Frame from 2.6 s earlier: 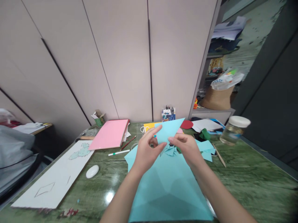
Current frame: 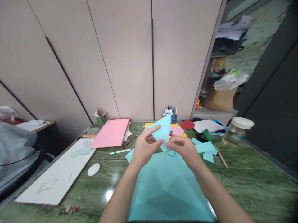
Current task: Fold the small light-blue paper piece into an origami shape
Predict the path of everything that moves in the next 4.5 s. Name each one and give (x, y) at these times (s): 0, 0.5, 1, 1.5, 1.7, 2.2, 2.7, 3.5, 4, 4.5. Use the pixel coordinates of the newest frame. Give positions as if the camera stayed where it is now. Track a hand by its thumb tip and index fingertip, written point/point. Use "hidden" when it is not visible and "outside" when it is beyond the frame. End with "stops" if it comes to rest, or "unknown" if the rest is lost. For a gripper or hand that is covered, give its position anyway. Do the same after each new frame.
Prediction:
small light-blue paper piece: (162, 129) (162, 128) (163, 128) (164, 127) (163, 127) (162, 126) (161, 124) (159, 124) (173, 131) (172, 133)
left hand: (163, 140)/(159, 126) (165, 142)/(157, 123) (170, 150)/(160, 123) (170, 148)/(159, 123) (169, 149)/(159, 122) (171, 148)/(156, 121) (163, 138)/(155, 120) (168, 141)/(153, 120) (173, 155)/(167, 125) (171, 154)/(176, 147)
right hand: (166, 143)/(169, 150) (166, 143)/(169, 149) (168, 139)/(172, 148) (167, 142)/(171, 150) (167, 142)/(172, 149) (167, 141)/(171, 149) (166, 140)/(171, 149) (171, 142)/(171, 148) (172, 143)/(177, 150) (176, 137)/(182, 144)

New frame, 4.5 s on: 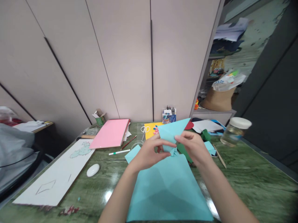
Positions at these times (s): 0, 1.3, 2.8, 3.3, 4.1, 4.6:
small light-blue paper piece: (171, 133) (168, 131) (168, 150) (167, 153) (171, 160) (158, 153)
left hand: (170, 154)/(175, 147) (169, 156)/(168, 131) (169, 141)/(167, 142) (166, 140)/(163, 143) (166, 141)/(163, 146) (149, 130)/(148, 136)
right hand: (174, 137)/(181, 144) (193, 127)/(189, 124) (170, 142)/(170, 145) (169, 143)/(170, 147) (168, 143)/(168, 147) (169, 147)/(170, 152)

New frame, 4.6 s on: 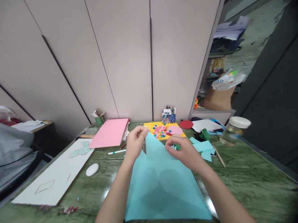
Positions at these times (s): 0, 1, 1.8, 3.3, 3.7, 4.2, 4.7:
small light-blue paper piece: (157, 152) (162, 154) (165, 159) (155, 146) (159, 147) (149, 141) (148, 142)
left hand: (148, 129)/(147, 135) (155, 134)/(155, 139) (164, 137)/(162, 144) (156, 134)/(158, 138) (164, 142)/(161, 134) (147, 130)/(142, 123) (148, 129)/(143, 124)
right hand: (168, 147)/(169, 152) (166, 145)/(167, 147) (165, 142)/(166, 147) (166, 147)/(164, 149) (165, 146)/(165, 149) (166, 151)/(170, 159) (162, 153)/(160, 143)

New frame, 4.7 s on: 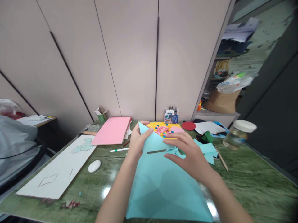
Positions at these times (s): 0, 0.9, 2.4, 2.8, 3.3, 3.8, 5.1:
small light-blue paper piece: (153, 141) (164, 139) (172, 146) (173, 142) (179, 143) (171, 142) (173, 158)
left hand: (153, 128)/(148, 123) (157, 129)/(159, 124) (167, 143)/(171, 137) (167, 142)/(169, 135) (170, 151)/(176, 138) (165, 140)/(167, 136) (159, 151)/(163, 152)
right hand: (167, 153)/(165, 143) (180, 139)/(179, 140) (181, 139)/(182, 144) (180, 140)/(176, 140) (181, 138)/(178, 139) (179, 140)/(176, 140) (186, 152)/(179, 154)

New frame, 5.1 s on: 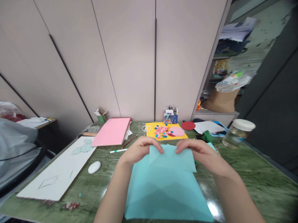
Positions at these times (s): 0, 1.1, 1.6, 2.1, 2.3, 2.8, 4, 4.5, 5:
small light-blue paper piece: (171, 159) (165, 134) (176, 150) (177, 150) (177, 150) (178, 148) (179, 149) (180, 150) (181, 152)
left hand: (157, 152)/(162, 152) (162, 138)/(152, 122) (170, 152)/(169, 127) (169, 152)/(179, 144) (169, 152)/(178, 140) (171, 151)/(176, 135) (172, 153)/(177, 134) (173, 154)/(179, 135) (173, 156)/(180, 136)
right hand: (184, 152)/(177, 154) (177, 151)/(170, 150) (176, 141)/(176, 140) (177, 138)/(176, 139) (177, 138)/(180, 142) (178, 140)/(176, 138) (181, 138)/(182, 143) (184, 139)/(184, 142) (186, 137)/(191, 145)

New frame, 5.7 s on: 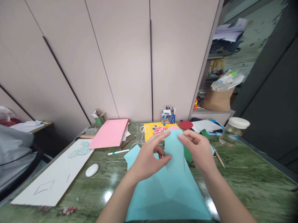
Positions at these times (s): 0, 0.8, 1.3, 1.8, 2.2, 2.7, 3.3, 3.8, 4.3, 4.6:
small light-blue paper piece: (175, 151) (179, 154) (178, 153) (177, 152) (176, 151) (173, 147) (171, 144) (168, 140) (165, 138) (165, 138)
left hand: (168, 157)/(171, 133) (173, 162)/(176, 138) (172, 160)/(176, 137) (169, 159)/(174, 135) (169, 158)/(172, 134) (167, 154)/(167, 130) (165, 151)/(164, 128) (162, 147)/(160, 125) (160, 145)/(155, 124) (161, 148)/(155, 123)
right hand: (178, 135)/(182, 142) (190, 135)/(189, 144) (180, 138)/(185, 147) (182, 135)/(184, 145) (180, 135)/(184, 144) (176, 138)/(181, 146) (174, 139)/(179, 146) (172, 140)/(176, 146) stops

